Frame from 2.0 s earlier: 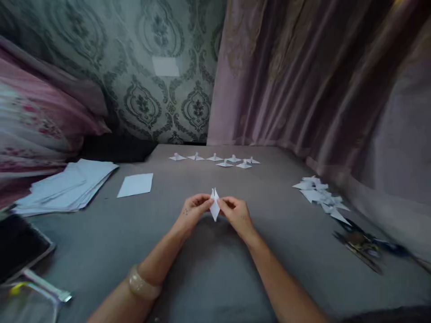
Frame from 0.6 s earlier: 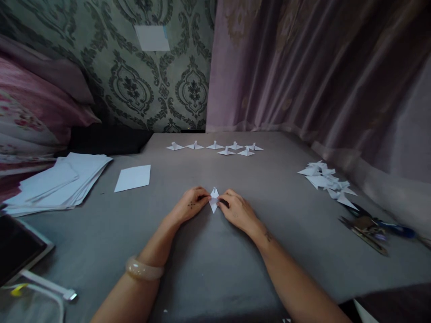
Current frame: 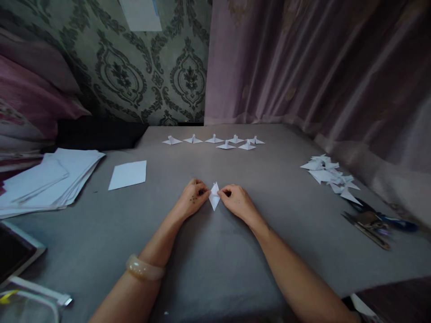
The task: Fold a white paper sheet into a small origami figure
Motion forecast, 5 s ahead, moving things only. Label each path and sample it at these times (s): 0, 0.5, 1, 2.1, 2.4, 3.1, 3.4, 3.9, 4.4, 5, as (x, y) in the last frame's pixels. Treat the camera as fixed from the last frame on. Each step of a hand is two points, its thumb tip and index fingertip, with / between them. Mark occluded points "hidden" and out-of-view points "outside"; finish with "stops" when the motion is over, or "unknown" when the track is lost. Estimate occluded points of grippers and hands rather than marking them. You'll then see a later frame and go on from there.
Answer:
left hand: (209, 192)/(210, 195) (210, 193)/(210, 196) (209, 193)/(210, 192) (207, 203)/(213, 205) (218, 202)/(213, 204) (219, 201)/(215, 199) (217, 196)/(216, 194) (216, 194)/(215, 192) (218, 190)/(217, 194) (213, 198)/(213, 196)
right hand: (220, 192)/(219, 195) (219, 192)/(219, 196) (218, 193)/(221, 195) (227, 204)/(220, 202) (226, 202)/(219, 202) (230, 199)/(218, 195) (229, 199)/(219, 196) (226, 197)/(215, 186) (222, 191)/(219, 194) (223, 196)/(221, 194)

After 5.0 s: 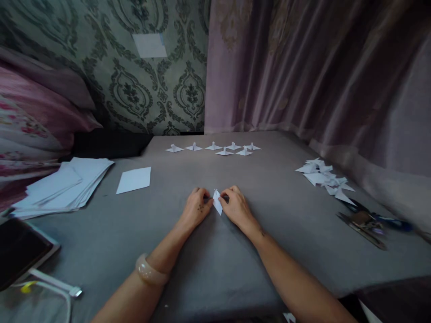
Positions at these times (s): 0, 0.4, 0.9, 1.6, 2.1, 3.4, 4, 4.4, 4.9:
right hand: (221, 198)/(219, 196) (228, 202)/(220, 199) (224, 200)/(221, 201) (222, 198)/(223, 201) (222, 198)/(223, 201) (228, 200)/(221, 197) (225, 202)/(217, 200) (221, 203)/(221, 197) (218, 201)/(218, 197)

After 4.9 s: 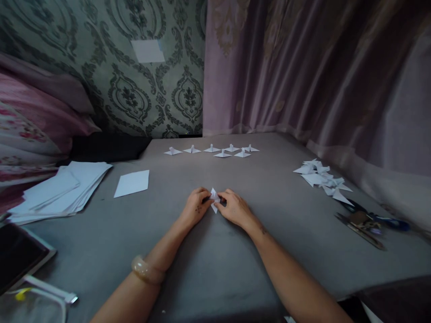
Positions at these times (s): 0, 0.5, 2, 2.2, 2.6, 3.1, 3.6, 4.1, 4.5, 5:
left hand: (213, 199)/(214, 200) (213, 200)/(215, 201) (215, 197)/(218, 200) (215, 197)/(219, 200) (215, 197)/(220, 197) (216, 197)/(219, 199) (215, 197)/(218, 198) (215, 196)/(219, 197) (215, 198)/(217, 196) (209, 197)/(208, 192)
right hand: (216, 203)/(216, 200) (215, 204)/(215, 198) (216, 192)/(216, 198) (216, 192)/(216, 197) (218, 193)/(217, 198) (218, 195)/(219, 199) (218, 196)/(220, 200) (219, 198)/(218, 195) (220, 196)/(218, 197) (217, 201)/(211, 197)

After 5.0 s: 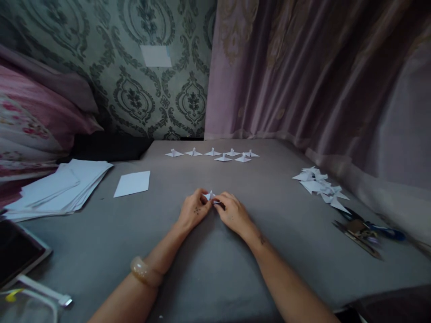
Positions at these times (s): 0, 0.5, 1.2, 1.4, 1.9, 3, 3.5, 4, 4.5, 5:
left hand: (210, 200)/(209, 195) (206, 200)/(209, 198) (212, 199)/(211, 202) (211, 199)/(211, 203) (211, 201)/(213, 204) (213, 201)/(216, 202) (213, 203)/(216, 202) (214, 202)/(216, 204) (213, 201)/(216, 205) (207, 196)/(208, 194)
right hand: (217, 204)/(212, 201) (213, 204)/(215, 203) (217, 202)/(212, 201) (217, 202)/(211, 202) (212, 196)/(212, 201) (216, 199)/(216, 203) (214, 198)/(216, 204) (216, 199)/(218, 204) (216, 199)/(220, 204) (223, 195)/(223, 200)

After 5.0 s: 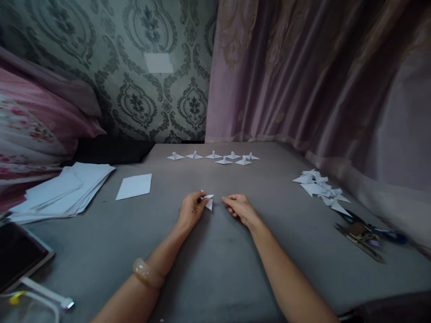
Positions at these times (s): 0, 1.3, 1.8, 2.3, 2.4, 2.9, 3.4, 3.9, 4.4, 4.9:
small white origami figure: (208, 200) (204, 162) stops
white square paper sheet: (135, 186) (135, 186) (135, 186) (135, 186) (135, 186) (134, 186) (133, 183) (146, 181) (216, 192) (219, 185)
left hand: (207, 199)/(208, 197) (204, 163)/(200, 161) unknown
right hand: (223, 197)/(224, 203) (221, 197)/(216, 193) (221, 197)/(215, 194) (222, 197)/(215, 194) (221, 198)/(215, 194) (221, 199)/(215, 195) (220, 198)/(215, 195) (219, 200)/(214, 197) (232, 191)/(224, 188) (236, 188)/(234, 191)

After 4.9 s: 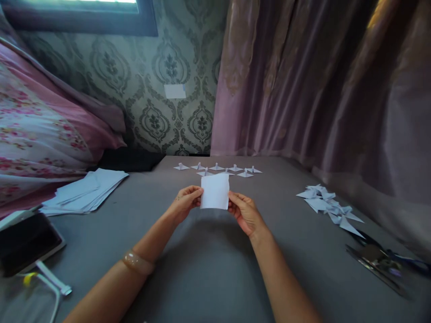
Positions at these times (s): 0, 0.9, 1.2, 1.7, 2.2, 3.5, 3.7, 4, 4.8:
white square paper sheet: (215, 191) (206, 199) (207, 197) (203, 197) (203, 199) (207, 193) stops
left hand: (205, 190)/(203, 193) (207, 199)/(204, 202) (207, 198)/(207, 200) (208, 198)/(207, 200) (208, 199)/(207, 201) (214, 211)/(217, 204) (212, 205)/(214, 201) stops
right hand: (229, 193)/(228, 197) (213, 202)/(214, 196) (211, 203)/(211, 198) (208, 204)/(208, 199) (210, 203)/(207, 201) (221, 195)/(219, 198) (215, 198)/(214, 195) stops

